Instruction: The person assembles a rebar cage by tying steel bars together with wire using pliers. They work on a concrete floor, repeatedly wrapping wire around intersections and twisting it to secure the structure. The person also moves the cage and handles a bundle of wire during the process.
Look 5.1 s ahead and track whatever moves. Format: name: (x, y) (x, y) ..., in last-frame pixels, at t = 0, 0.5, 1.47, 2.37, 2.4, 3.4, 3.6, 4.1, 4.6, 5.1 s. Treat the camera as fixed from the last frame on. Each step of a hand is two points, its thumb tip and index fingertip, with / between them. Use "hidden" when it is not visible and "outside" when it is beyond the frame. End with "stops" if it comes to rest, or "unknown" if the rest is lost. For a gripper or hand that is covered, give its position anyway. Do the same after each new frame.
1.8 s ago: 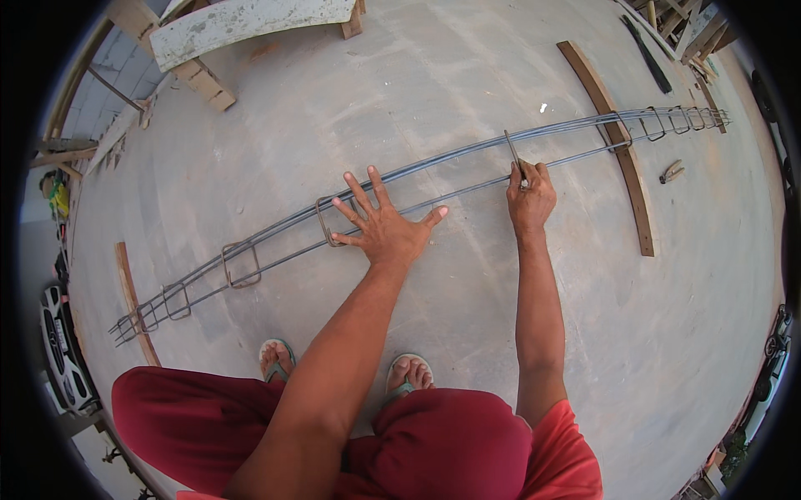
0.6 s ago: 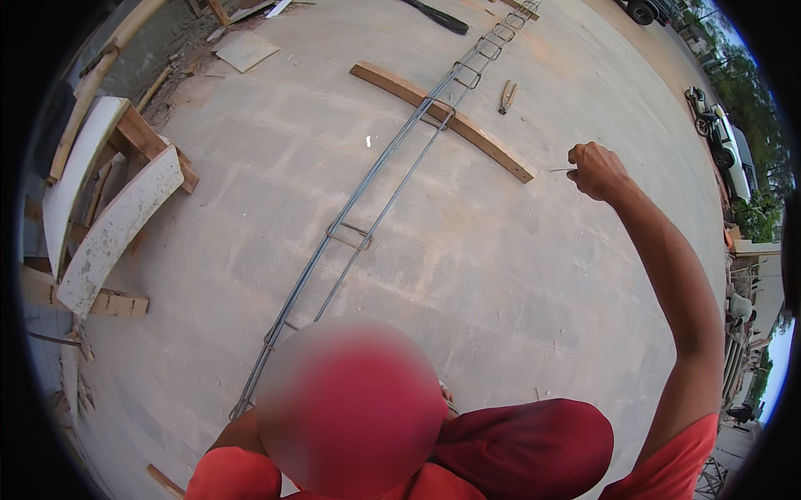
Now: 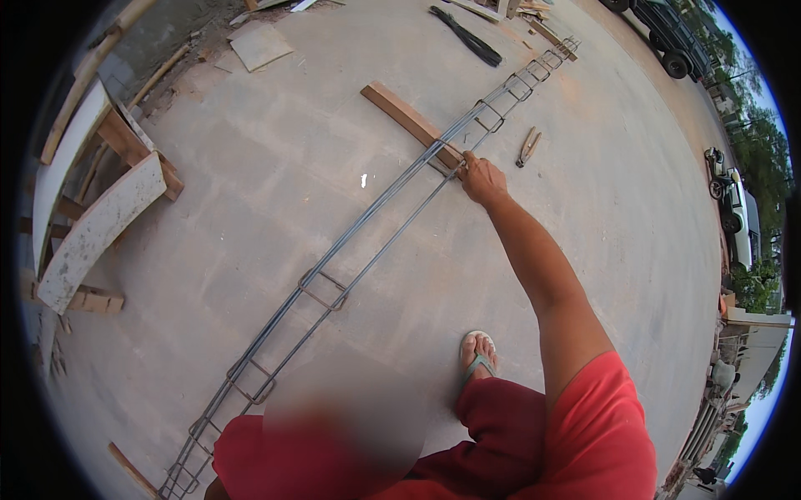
short piece of tie wire: hidden hidden hidden (414, 202) (404, 203) hidden hidden hidden (469, 319) hidden
square steel stirrup: (447, 159) (444, 162) (403, 197) (418, 188) (407, 192) (423, 178) (421, 179) (423, 187) stops
left hand: (340, 423)/(335, 421) (339, 408)/(331, 406) (410, 374)/(404, 370) (406, 372)/(398, 371) (406, 370)/(398, 368) (352, 300)/(306, 266) (353, 301)/(307, 265) (412, 374)/(403, 358) (426, 396)/(420, 391) (433, 318)/(425, 315)
right hand: (461, 173)/(468, 162) (449, 166)/(454, 163) (410, 214)/(412, 208) (419, 199)/(429, 195) (418, 199)/(429, 196) (429, 181)/(441, 183) (429, 180)/(441, 184) (451, 202)/(465, 202) (477, 321)/(492, 325) (448, 183)/(464, 187)

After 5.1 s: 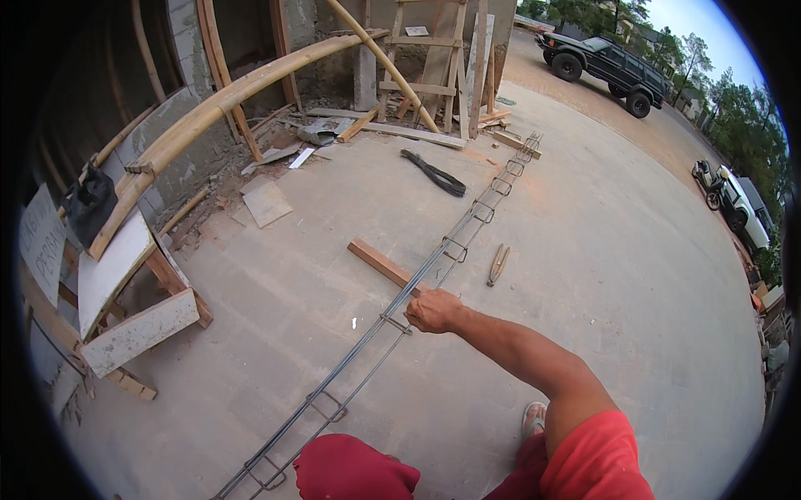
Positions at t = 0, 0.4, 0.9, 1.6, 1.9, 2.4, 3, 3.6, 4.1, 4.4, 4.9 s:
short piece of tie wire: hidden hidden hidden hidden hidden (551, 282) (556, 262) (471, 306) (462, 291) stops
left hand: (417, 429)/(411, 427) (373, 373)/(366, 374) (377, 378)/(369, 382) (377, 380)/(370, 384) (388, 379)/(380, 382) (450, 381)/(442, 383) (482, 370)/(474, 372) (394, 342)/(384, 340) (401, 342)/(399, 348) (405, 335)/(405, 340) (416, 323)/(415, 328)
right hand: (410, 320)/(425, 321) (409, 306)/(413, 303) (435, 269)/(430, 269) (502, 264)/(500, 261) (515, 263)/(512, 261) (555, 289)/(552, 290) (564, 266)/(570, 265) (478, 312)/(472, 305) (439, 312)/(423, 262) (436, 311)/(424, 261) (444, 302)/(437, 275)

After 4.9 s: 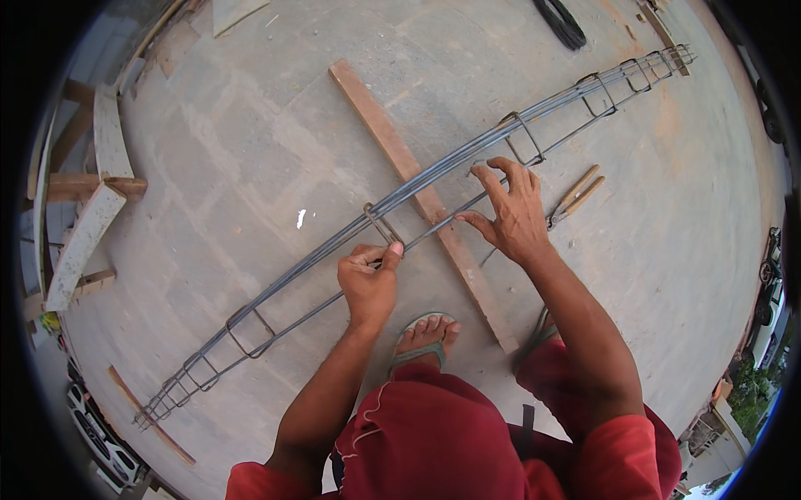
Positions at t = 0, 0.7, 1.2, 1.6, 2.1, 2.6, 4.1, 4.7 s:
short piece of tie wire: (488, 256) (506, 261) (466, 255) (400, 262) (403, 263) (402, 262) (398, 264) (399, 252)
right hand: (462, 227)/(472, 175) (522, 255)/(517, 249) (455, 267)/(466, 246) (403, 268)/(404, 258) (406, 267)/(406, 254) (408, 271)/(413, 262) (401, 269)/(397, 278) (422, 245)/(424, 241)

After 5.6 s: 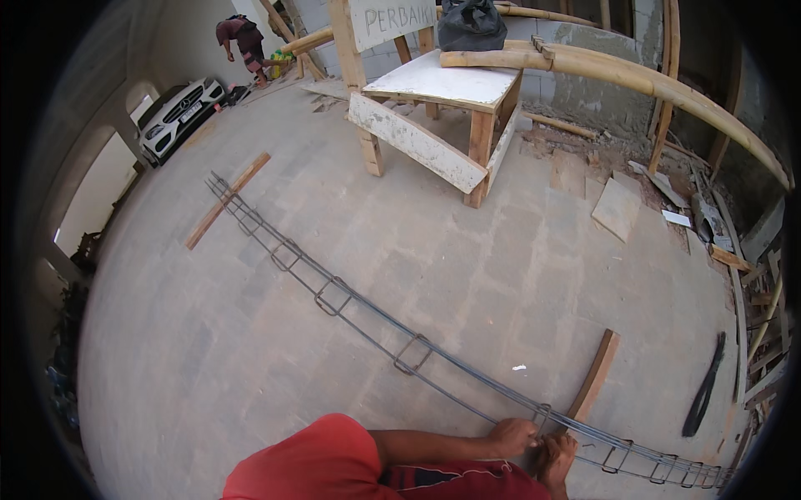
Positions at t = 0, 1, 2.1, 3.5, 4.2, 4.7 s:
pliers with tan handles: outside outside outside outside outside (558, 483)
left hand: (534, 444)/(526, 438) (531, 443)/(522, 439) (512, 440)/(520, 436) (511, 438)/(520, 434) (510, 442)/(550, 395) (517, 446)/(556, 400)
right hand: (543, 445)/(544, 441) (528, 464)/(532, 460) (516, 445)/(521, 437) outside outside outside/(565, 472)

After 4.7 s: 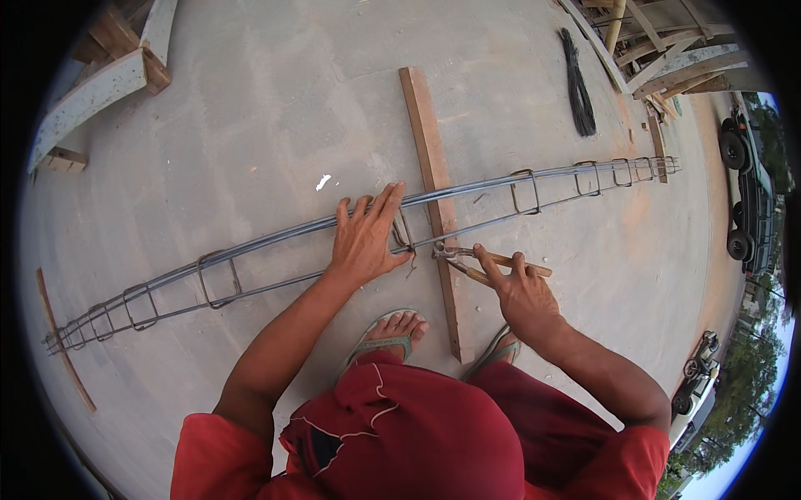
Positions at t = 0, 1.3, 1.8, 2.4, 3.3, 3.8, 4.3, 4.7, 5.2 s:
pliers with tan handles: (486, 265) (456, 272) (456, 272) (465, 238) (451, 275) (457, 265) (456, 262) (451, 270) (446, 285)
left hand: (405, 257)/(398, 183) (406, 251)/(395, 184) (410, 253)/(398, 186) (420, 246)/(409, 184) (418, 246)/(404, 181) (402, 252)/(393, 183) (394, 250)/(390, 186) stops
right hand: (508, 292)/(482, 248) (468, 314)/(493, 302) (478, 287)/(492, 295) (507, 245)/(501, 213) (469, 281)/(482, 318) (484, 288)/(492, 262) (466, 281)/(484, 263) (456, 288)/(476, 285) (453, 315)/(464, 291)

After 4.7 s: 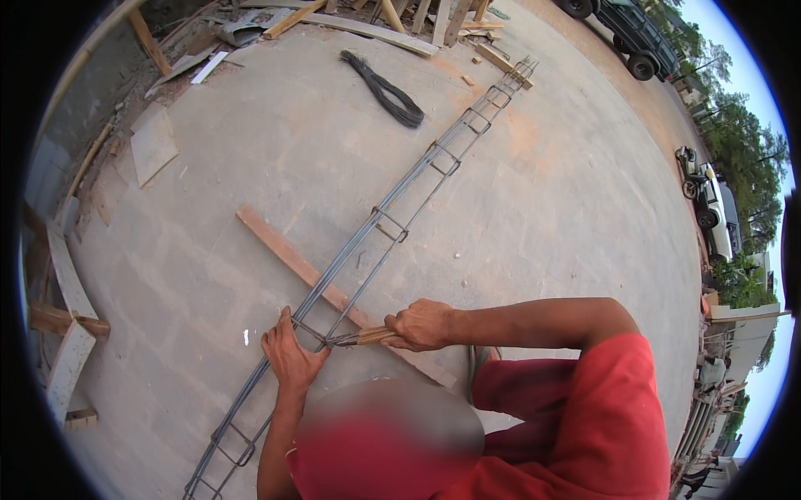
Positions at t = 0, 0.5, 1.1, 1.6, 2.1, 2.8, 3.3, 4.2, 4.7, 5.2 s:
pliers with tan handles: (370, 335) (374, 350) (374, 353) (415, 336) (412, 343) (446, 257) stops
bundle of black tie wire: (386, 91) (386, 91) (386, 91) (386, 91) (386, 91) (386, 91) (381, 94) (362, 116) (363, 133) (336, 226)
left hand: (326, 345)/(284, 308) (326, 346)/(286, 309) (332, 344)/(289, 306) (333, 352)/(284, 307) (368, 346)/(362, 355) (263, 212)/(249, 194) (328, 384)/(316, 371) (375, 353)/(367, 340) (376, 359)/(368, 347) (301, 255)/(298, 263)
right hand: (385, 345)/(405, 328) (399, 366)/(395, 341) (386, 351)/(410, 372) (441, 349)/(450, 333) (443, 343)/(419, 327) (438, 149)/(445, 150) (406, 121)/(404, 118) (389, 127)/(392, 129) (363, 143)/(369, 147) (347, 151)/(362, 163)

